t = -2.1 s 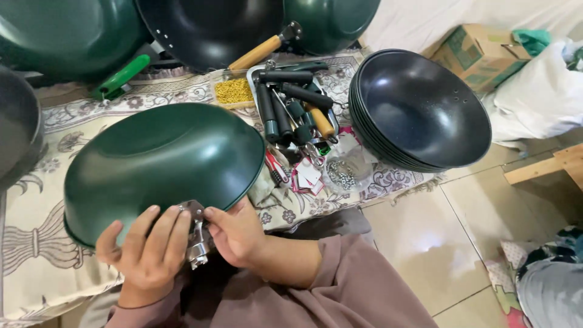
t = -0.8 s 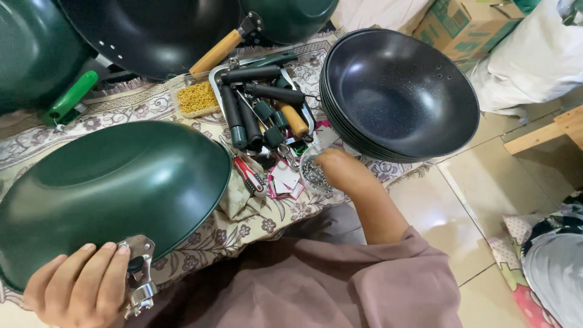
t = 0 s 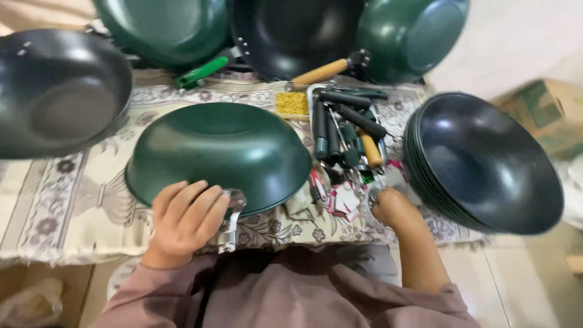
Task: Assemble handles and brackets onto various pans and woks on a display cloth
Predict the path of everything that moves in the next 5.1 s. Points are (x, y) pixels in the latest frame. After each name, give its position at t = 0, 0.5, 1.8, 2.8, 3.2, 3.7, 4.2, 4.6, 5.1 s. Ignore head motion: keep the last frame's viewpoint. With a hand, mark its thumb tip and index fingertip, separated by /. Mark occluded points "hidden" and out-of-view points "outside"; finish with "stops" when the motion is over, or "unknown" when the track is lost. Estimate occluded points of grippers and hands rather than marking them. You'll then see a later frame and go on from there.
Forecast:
green wok without handle: (219, 155) (181, 173) (174, 168) (185, 166) (204, 157) (224, 155) (244, 159) (248, 162) (243, 168)
metal handle bracket: (231, 217) (211, 224) (220, 228) (230, 227) (248, 224) (262, 224) (278, 224) (286, 231) (286, 238)
left hand: (224, 204)/(227, 199) (204, 211)/(210, 202) (210, 207)/(212, 201) (220, 203)/(222, 199) (236, 202)/(238, 194) (257, 198)/(259, 193) (273, 202)/(280, 193) (276, 204)/(288, 191) (277, 209)/(296, 196)
right hand: (377, 204)/(383, 204) (308, 204)/(304, 204) (232, 205)/(231, 201) (250, 202)/(241, 196) (257, 202)/(254, 198) (271, 202)/(270, 197) (286, 203)/(278, 200) (289, 206)/(286, 199) (289, 209)/(290, 206)

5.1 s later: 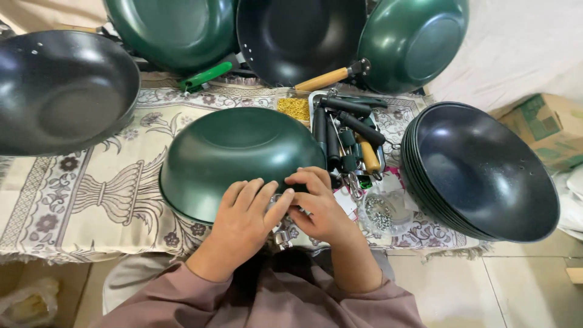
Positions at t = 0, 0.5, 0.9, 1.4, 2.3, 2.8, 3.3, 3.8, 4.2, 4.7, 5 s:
green wok without handle: (242, 162) (251, 163) (251, 161) (232, 156) (220, 157) (217, 154) (221, 154) (222, 158) stops
metal handle bracket: (281, 232) (285, 234) (273, 234) (249, 229) (246, 231) (244, 230) (247, 231) (247, 231) (257, 225) stops
left hand: (274, 203)/(293, 190) (278, 207)/(299, 195) (254, 206)/(286, 187) (229, 209)/(258, 186) (236, 206)/(263, 184) (239, 205)/(261, 183) (237, 206)/(262, 187) (234, 209)/(256, 193) (223, 211)/(236, 196) (225, 213)/(243, 198) (227, 212)/(244, 197)
right hand: (286, 205)/(287, 201) (291, 207)/(289, 205) (282, 208)/(272, 206) (259, 202)/(254, 206) (257, 206)/(255, 203) (255, 206)/(255, 202) (257, 213)/(261, 203) (280, 198)/(274, 194) (285, 203)/(281, 202) (266, 219)/(265, 213) (263, 218)/(266, 213)

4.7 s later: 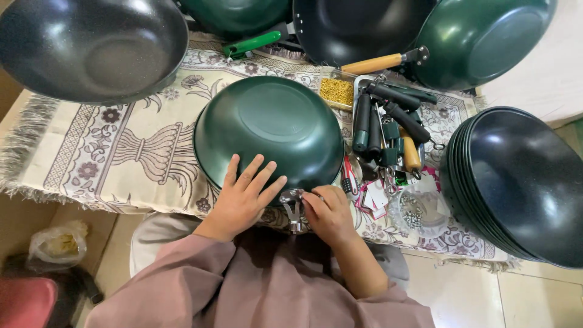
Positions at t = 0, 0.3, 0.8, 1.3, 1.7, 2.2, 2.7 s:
left hand: (264, 189)/(287, 178) (267, 188)/(289, 177) (271, 186)/(292, 175) (276, 190)/(296, 177) (277, 190)/(296, 178) (274, 190)/(295, 180) (258, 200)/(283, 179)
right hand: (303, 201)/(304, 196) (302, 201)/(305, 196) (305, 196)/(307, 192) (289, 204)/(295, 200) (295, 202)/(300, 199) (302, 195)/(303, 195) (336, 198)/(338, 186)

